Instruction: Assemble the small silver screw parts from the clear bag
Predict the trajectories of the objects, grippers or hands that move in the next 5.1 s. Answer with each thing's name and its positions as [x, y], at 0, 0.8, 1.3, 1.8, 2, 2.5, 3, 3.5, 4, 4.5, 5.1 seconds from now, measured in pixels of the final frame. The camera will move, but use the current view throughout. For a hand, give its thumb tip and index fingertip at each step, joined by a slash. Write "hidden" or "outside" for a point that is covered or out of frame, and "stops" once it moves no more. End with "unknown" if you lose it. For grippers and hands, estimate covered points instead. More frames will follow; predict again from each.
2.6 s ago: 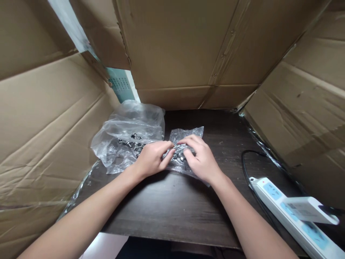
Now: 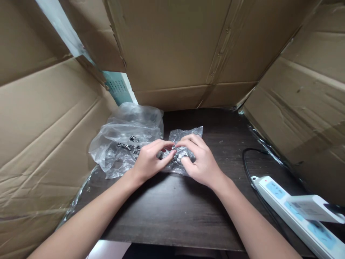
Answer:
left hand: [174, 151]/[176, 145] [175, 150]/[175, 144] [173, 145]/[171, 139] [175, 148]/[174, 142] [175, 150]/[176, 143] [175, 151]/[177, 145] [175, 151]/[176, 145] [174, 150]/[176, 144] [172, 146]/[173, 141] [175, 149]/[176, 144] [175, 151]/[177, 146]

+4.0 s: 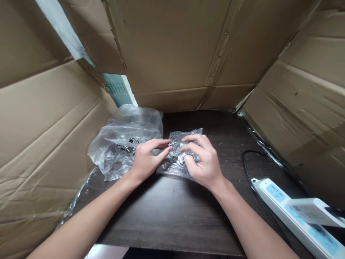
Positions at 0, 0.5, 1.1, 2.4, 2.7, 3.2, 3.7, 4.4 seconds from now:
small silver screw with nut: [171, 145] [174, 147] [175, 150] [172, 146] [173, 147] [174, 149] [176, 151] [176, 153]
left hand: [171, 148]/[172, 143] [173, 151]/[175, 145] [174, 153]/[176, 148] [173, 150]/[174, 144] [173, 151]/[174, 145] [173, 152]/[175, 147] [174, 155]/[177, 149] [173, 156]/[176, 151]
right hand: [188, 154]/[177, 151] [185, 154]/[175, 148] [186, 155]/[177, 149] [184, 157]/[175, 146] [186, 153]/[178, 143] [185, 154]/[177, 147] [182, 157]/[175, 152] [181, 151]/[178, 157]

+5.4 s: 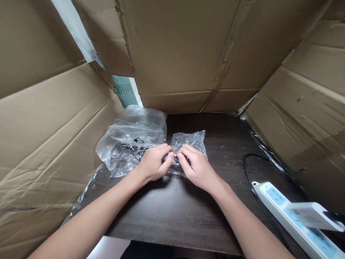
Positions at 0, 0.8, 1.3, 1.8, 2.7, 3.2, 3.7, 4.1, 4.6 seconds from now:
left hand: [174, 154]/[175, 156] [179, 157]/[182, 150] stops
right hand: [180, 154]/[181, 162] [183, 152]/[181, 153] [183, 152]/[185, 159] [185, 148]/[185, 157] [183, 152]/[184, 159] [184, 149]/[187, 156] [182, 150]/[187, 162] [182, 149]/[186, 161] [181, 151]/[184, 161]

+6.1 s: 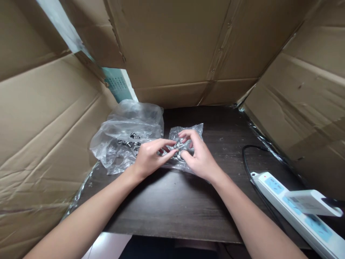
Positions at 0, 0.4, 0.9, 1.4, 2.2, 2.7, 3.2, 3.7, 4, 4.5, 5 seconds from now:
right hand: [182, 148]/[178, 140] [180, 149]/[177, 140] [181, 150]/[176, 135] [189, 147]/[182, 134] [187, 149]/[179, 146] [185, 148]/[178, 146] [178, 144]/[182, 156] [179, 144]/[181, 152] [178, 145]/[184, 157] [178, 145]/[183, 156] [179, 145]/[183, 154]

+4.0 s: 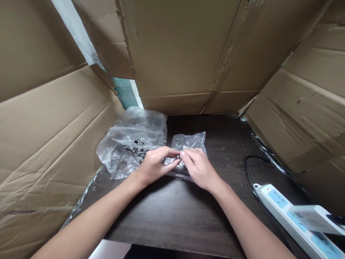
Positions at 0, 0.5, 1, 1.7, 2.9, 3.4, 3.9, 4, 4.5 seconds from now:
right hand: [182, 153]/[187, 165] [182, 153]/[187, 164] [183, 153]/[187, 162] [182, 155]/[184, 161] [183, 155]/[186, 161] [182, 155]/[185, 162] [184, 154]/[189, 164] [184, 154]/[190, 164] [180, 160]/[179, 164]

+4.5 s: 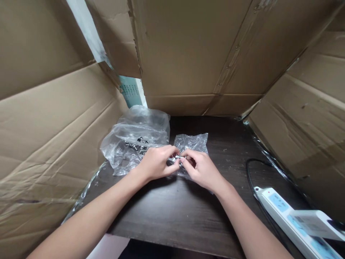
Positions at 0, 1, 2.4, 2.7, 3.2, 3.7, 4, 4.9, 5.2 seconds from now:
small silver screw with nut: [180, 157] [182, 152] [181, 152] [180, 151] [181, 152] [181, 155] [181, 153] [170, 154] [135, 148]
left hand: [177, 160]/[177, 156] [180, 157]/[182, 150] [178, 156]/[180, 149] [177, 155]/[180, 149] [178, 156]/[180, 150] [180, 158]/[183, 153] [180, 158]/[183, 151] [163, 156]/[168, 153] [131, 149]/[126, 154]
right hand: [181, 159]/[181, 163] [187, 150]/[190, 161] [185, 156]/[182, 149] [185, 157]/[182, 152] [182, 157]/[179, 153] [184, 150]/[182, 159] [183, 152]/[182, 157] [190, 147]/[186, 154] [195, 143]/[190, 149]

